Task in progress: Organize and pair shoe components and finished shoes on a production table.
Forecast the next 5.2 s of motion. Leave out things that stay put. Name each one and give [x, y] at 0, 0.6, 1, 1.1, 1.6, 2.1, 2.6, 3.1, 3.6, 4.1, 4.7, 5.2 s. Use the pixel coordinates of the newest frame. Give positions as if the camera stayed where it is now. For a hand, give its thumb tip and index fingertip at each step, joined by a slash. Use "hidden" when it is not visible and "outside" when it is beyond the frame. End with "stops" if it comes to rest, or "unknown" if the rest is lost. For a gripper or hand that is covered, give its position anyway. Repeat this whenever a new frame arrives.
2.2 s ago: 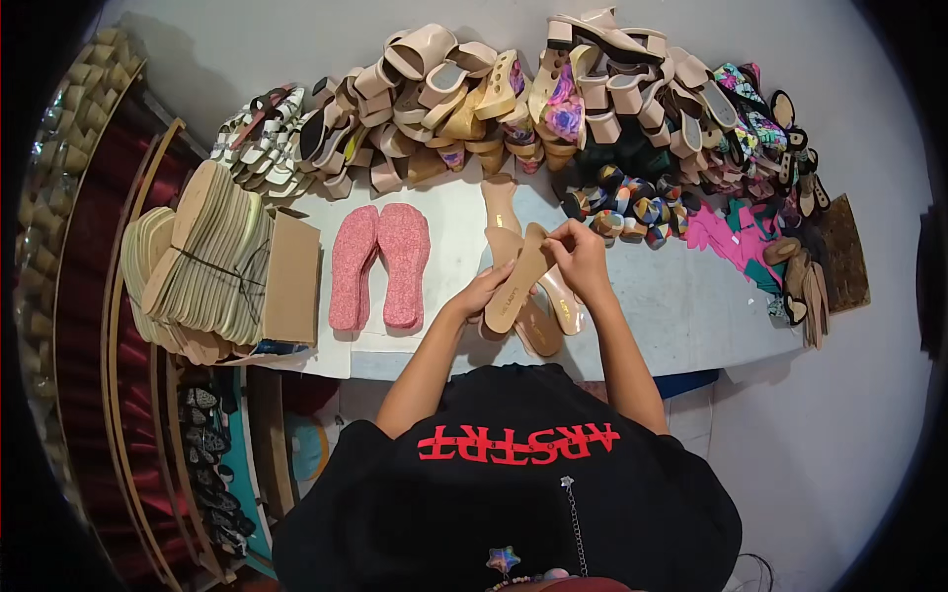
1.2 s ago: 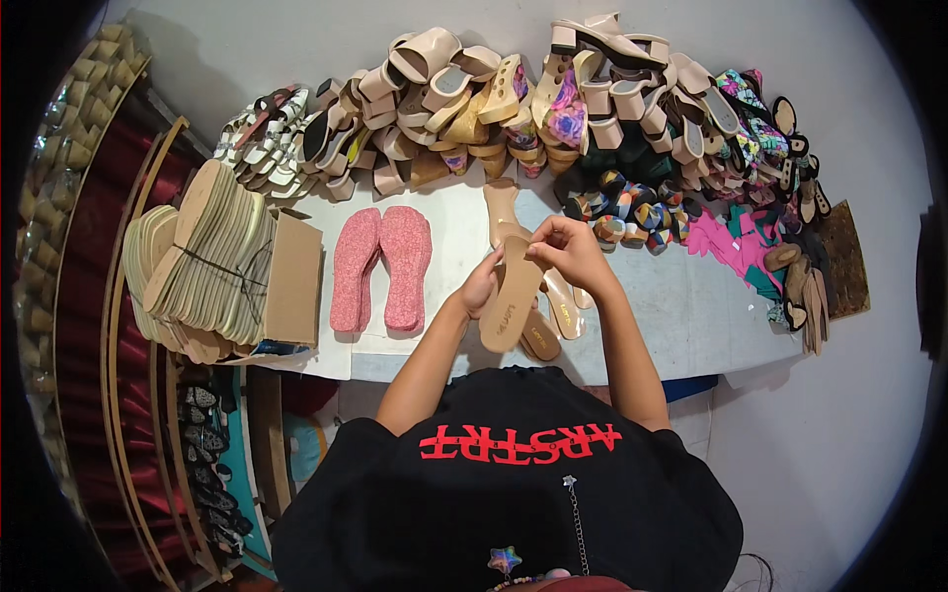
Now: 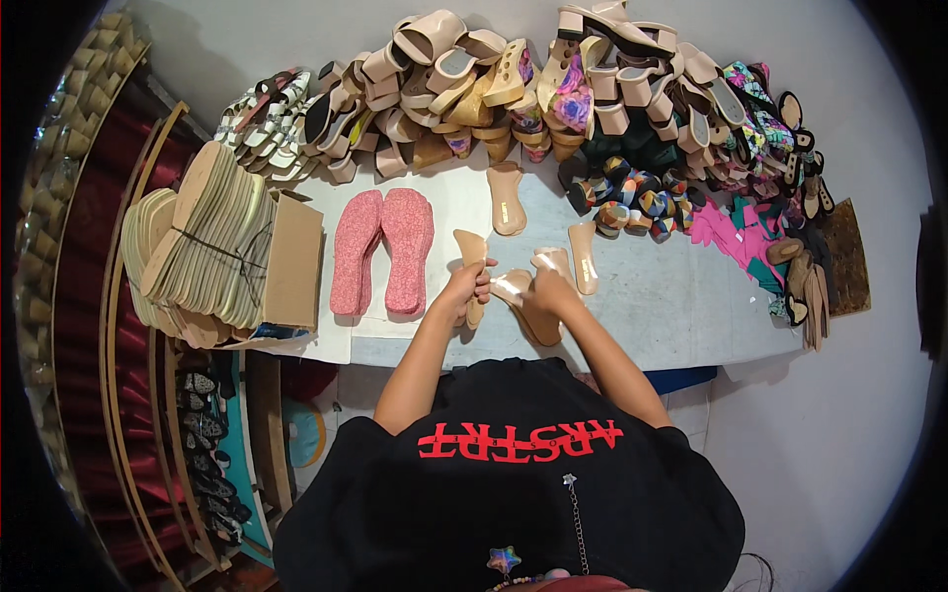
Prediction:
stack of tan insoles: [474, 278] [467, 297] [474, 294] [476, 292] [484, 274] [497, 271] [483, 277] [487, 275] [509, 275] [521, 267] [525, 268] [527, 274]
glossy tan insole: [584, 258] [584, 258] [584, 258] [584, 258] [584, 255] [586, 247] [518, 211] [508, 199] stops
glossy tan insole: [555, 272] [555, 272] [555, 279] [555, 275] [561, 285] [561, 285] [561, 285] [562, 282] [576, 267] [540, 256] [527, 261] [538, 272]
left hand: [484, 263]/[494, 266] [483, 285]/[481, 281] [487, 288]/[488, 282] [489, 287]/[490, 281] [508, 280]/[502, 263] [524, 276]/[514, 255] [480, 258]/[501, 264] [492, 261]/[504, 265] [521, 264]/[528, 265] [519, 233]/[547, 246] [522, 237]/[553, 250] [536, 253]/[546, 270]
right hand: [519, 299]/[540, 281] [519, 309]/[533, 286] [540, 289]/[558, 273] [557, 285]/[576, 272] [591, 272]/[601, 269] [591, 259]/[593, 256] [526, 224]/[528, 222] [549, 247]/[559, 239] [574, 281]/[588, 279] [553, 258]/[550, 252] [540, 269]/[543, 258] [547, 269]/[562, 250]

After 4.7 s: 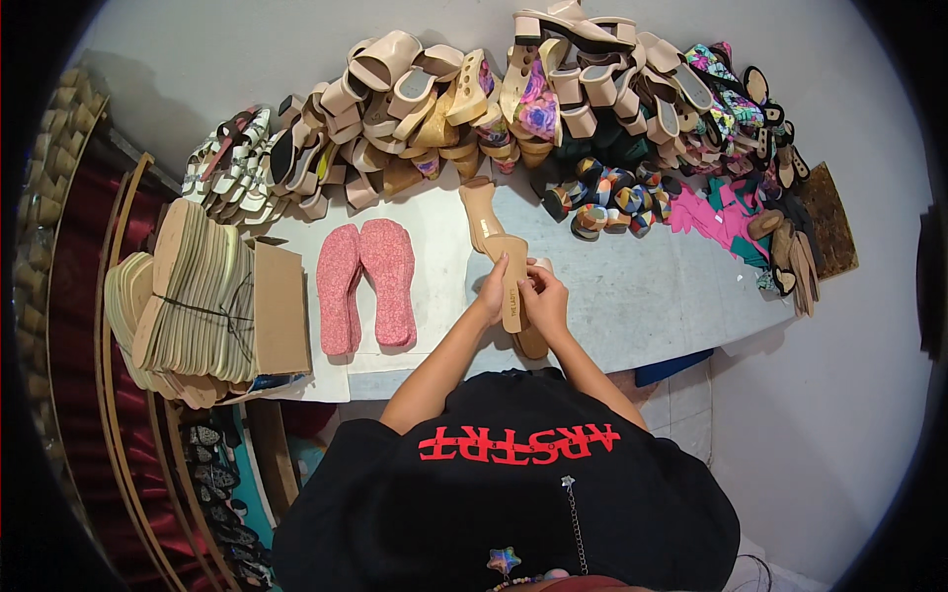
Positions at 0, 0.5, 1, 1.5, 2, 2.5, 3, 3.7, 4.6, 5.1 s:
stack of tan insoles: [510, 284] [512, 289] [486, 289] [493, 282] [496, 282] [464, 284] [461, 289] [468, 297] [480, 297] [498, 302]
glossy tan insole: [511, 281] [524, 290] [555, 279] [495, 282] [496, 283] hidden hidden hidden hidden hidden
glossy tan insole: [529, 336] [529, 336] [529, 336] [529, 336] [529, 336] [518, 311] [516, 308] [516, 314] [538, 333] [541, 330]
left hand: [502, 253]/[534, 261] [518, 266]/[530, 282] [475, 260]/[507, 274] [469, 253]/[516, 263] [468, 252]/[514, 256] [466, 263]/[474, 266] [464, 271]/[475, 272] [478, 285]/[485, 284] [488, 284]/[494, 284] [514, 300]/[518, 293]
right hand: [524, 283]/[525, 272] [531, 281]/[544, 261] [563, 289]/[568, 292] [508, 292]/[508, 281] [507, 290]/[509, 272] [519, 330]/[539, 307] [519, 320]/[527, 290] [516, 296]/[518, 291] [543, 299]/[547, 300] [549, 287]/[547, 277]

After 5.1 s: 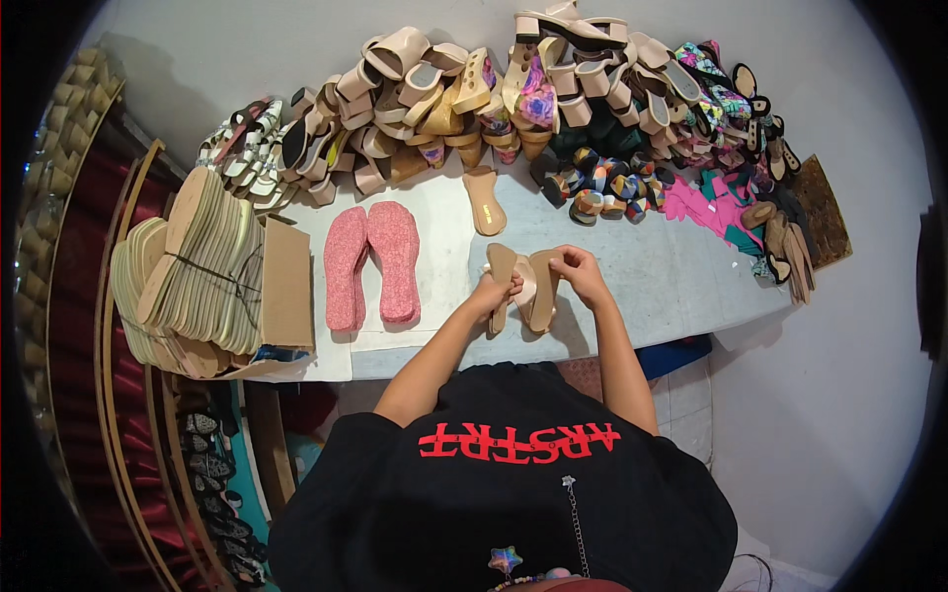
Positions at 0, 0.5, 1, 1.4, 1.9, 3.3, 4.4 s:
stack of tan insoles: [499, 284] [514, 267] [508, 257] [515, 263] [512, 264] [452, 251] [431, 241]
glossy tan insole: [542, 289] [552, 266] [544, 256] [546, 258] [544, 254] [502, 247] [457, 237]
left hand: [515, 281]/[519, 275] [538, 266]/[539, 257] [535, 259]/[533, 244] [543, 269]/[539, 252] [535, 265]/[533, 250] [479, 253]/[468, 240] [452, 247]/[451, 231]
right hand: [548, 265]/[547, 256] [559, 231]/[572, 226] [532, 244]/[542, 224] [561, 232]/[566, 216] [560, 237]/[551, 223] [523, 234]/[515, 230] [482, 221]/[484, 222]

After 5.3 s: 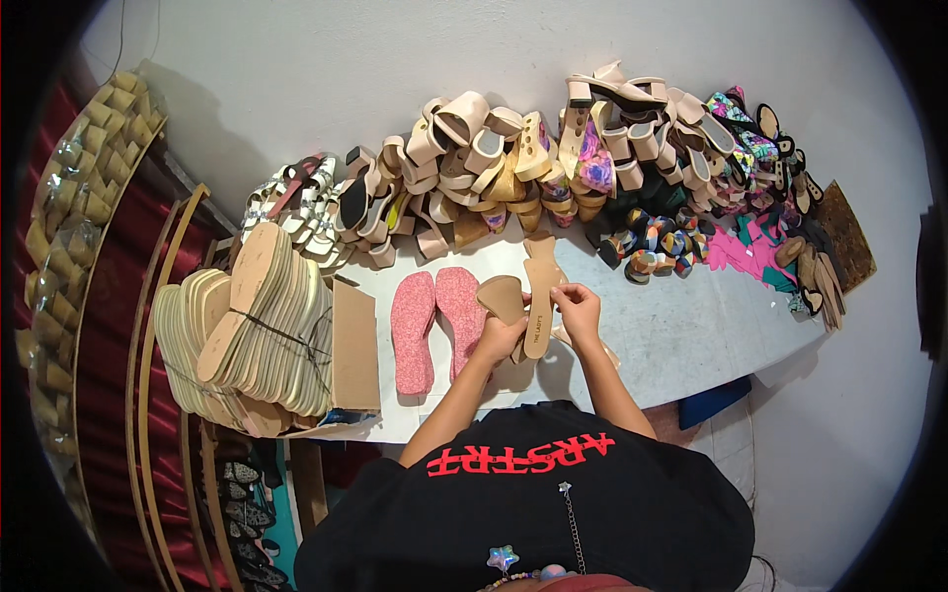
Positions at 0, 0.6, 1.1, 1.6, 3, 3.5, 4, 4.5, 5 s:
stack of tan insoles: [507, 311] [509, 312] [504, 320] [514, 328] [530, 352] [543, 348] [549, 338] [562, 334] [541, 342]
glossy tan insole: [539, 308] [540, 310] [540, 309] [516, 328] hidden hidden hidden hidden hidden
glossy tan insole: hidden hidden hidden [596, 350] [580, 342] [585, 350] [593, 330] [570, 334] hidden
glossy tan insole: hidden hidden hidden hidden hidden hidden hidden [594, 364] [583, 347]
left hand: [532, 319]/[527, 298] [533, 317]/[527, 297] [501, 298]/[518, 297] [498, 299]/[532, 301] [543, 337]/[546, 342] [554, 332]/[558, 336] [545, 314]/[560, 323] [559, 308]/[581, 317] [538, 320]/[550, 328]
right hand: [553, 290]/[555, 293] [553, 291]/[556, 294] [546, 299]/[547, 296] [523, 318]/[527, 312] [582, 361]/[601, 341] [580, 356]/[584, 346] [596, 324]/[590, 322] [571, 331]/[577, 315] [583, 357]/[594, 337]

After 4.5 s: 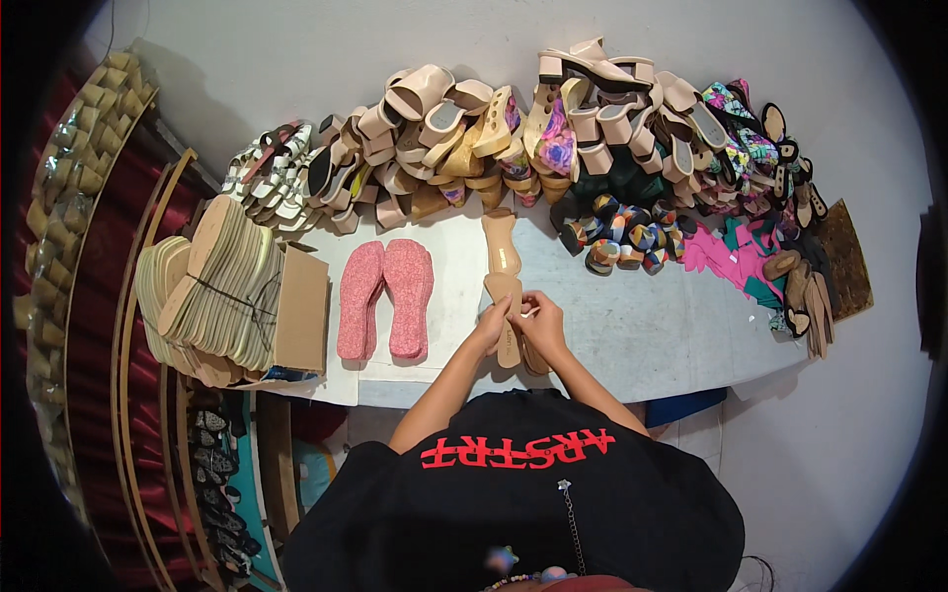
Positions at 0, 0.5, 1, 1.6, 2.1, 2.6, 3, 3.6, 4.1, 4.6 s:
stack of tan insoles: [505, 317] [489, 321] [486, 319] [494, 304] [510, 299] [511, 291] [512, 285] [529, 301] [540, 302] [508, 310]
glossy tan insole: [535, 352] [529, 332] [528, 333] [538, 313] [547, 307] [570, 298] [621, 290] [559, 307] [548, 301] hidden
glossy tan insole: hidden hidden hidden hidden hidden hidden hidden hidden [568, 310] [545, 289]
left hand: [504, 290]/[529, 301] [488, 298]/[501, 308] [484, 297]/[496, 305] [519, 303]/[514, 292] [531, 298]/[529, 288] [530, 286]/[524, 281] [524, 276]/[521, 274] [511, 260]/[550, 269] [523, 262]/[568, 285] [513, 292]/[521, 298]
right hand: [514, 315]/[524, 299] [531, 342]/[546, 324] [536, 329]/[542, 328] [543, 307]/[544, 301] [545, 309]/[554, 274] [575, 289]/[582, 286] [633, 259]/[637, 250] [550, 271]/[548, 268] [556, 266]/[558, 263] [549, 310]/[569, 291]

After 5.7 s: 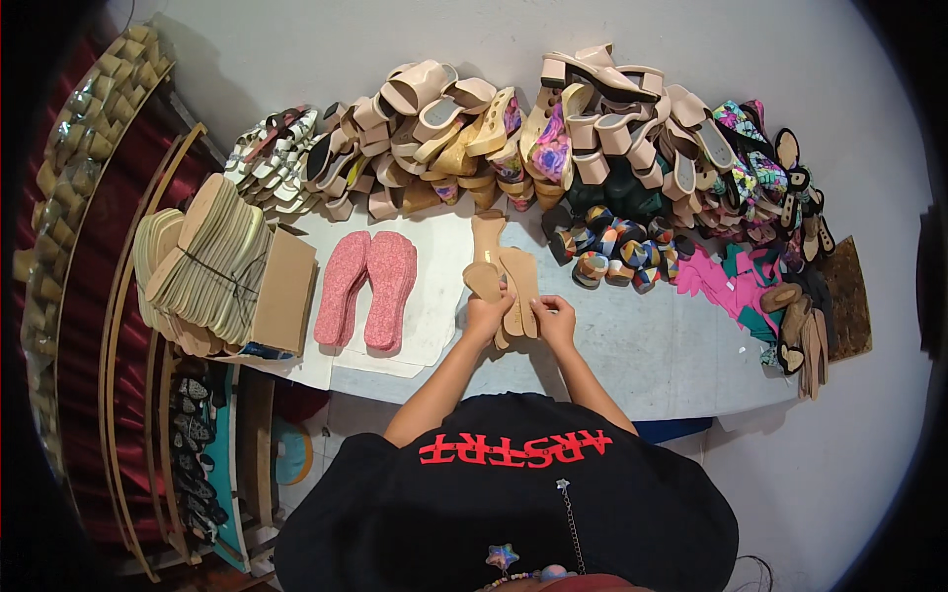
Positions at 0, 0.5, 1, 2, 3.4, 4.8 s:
stack of tan insoles: [487, 296] [474, 290] [456, 286] [480, 287] stops
glossy tan insole: [523, 292] [519, 289] [552, 276] [527, 265] [523, 283] [521, 302]
left hand: [514, 296]/[506, 289] [498, 290]/[490, 283] [479, 281]/[470, 275] [508, 289]/[497, 274] [511, 291]/[506, 275] [505, 287]/[503, 286]
right hand: [534, 304]/[539, 300] [538, 310]/[539, 310] [570, 292]/[566, 294] [541, 289]/[538, 285] [534, 307]/[535, 304] [528, 310]/[530, 292]

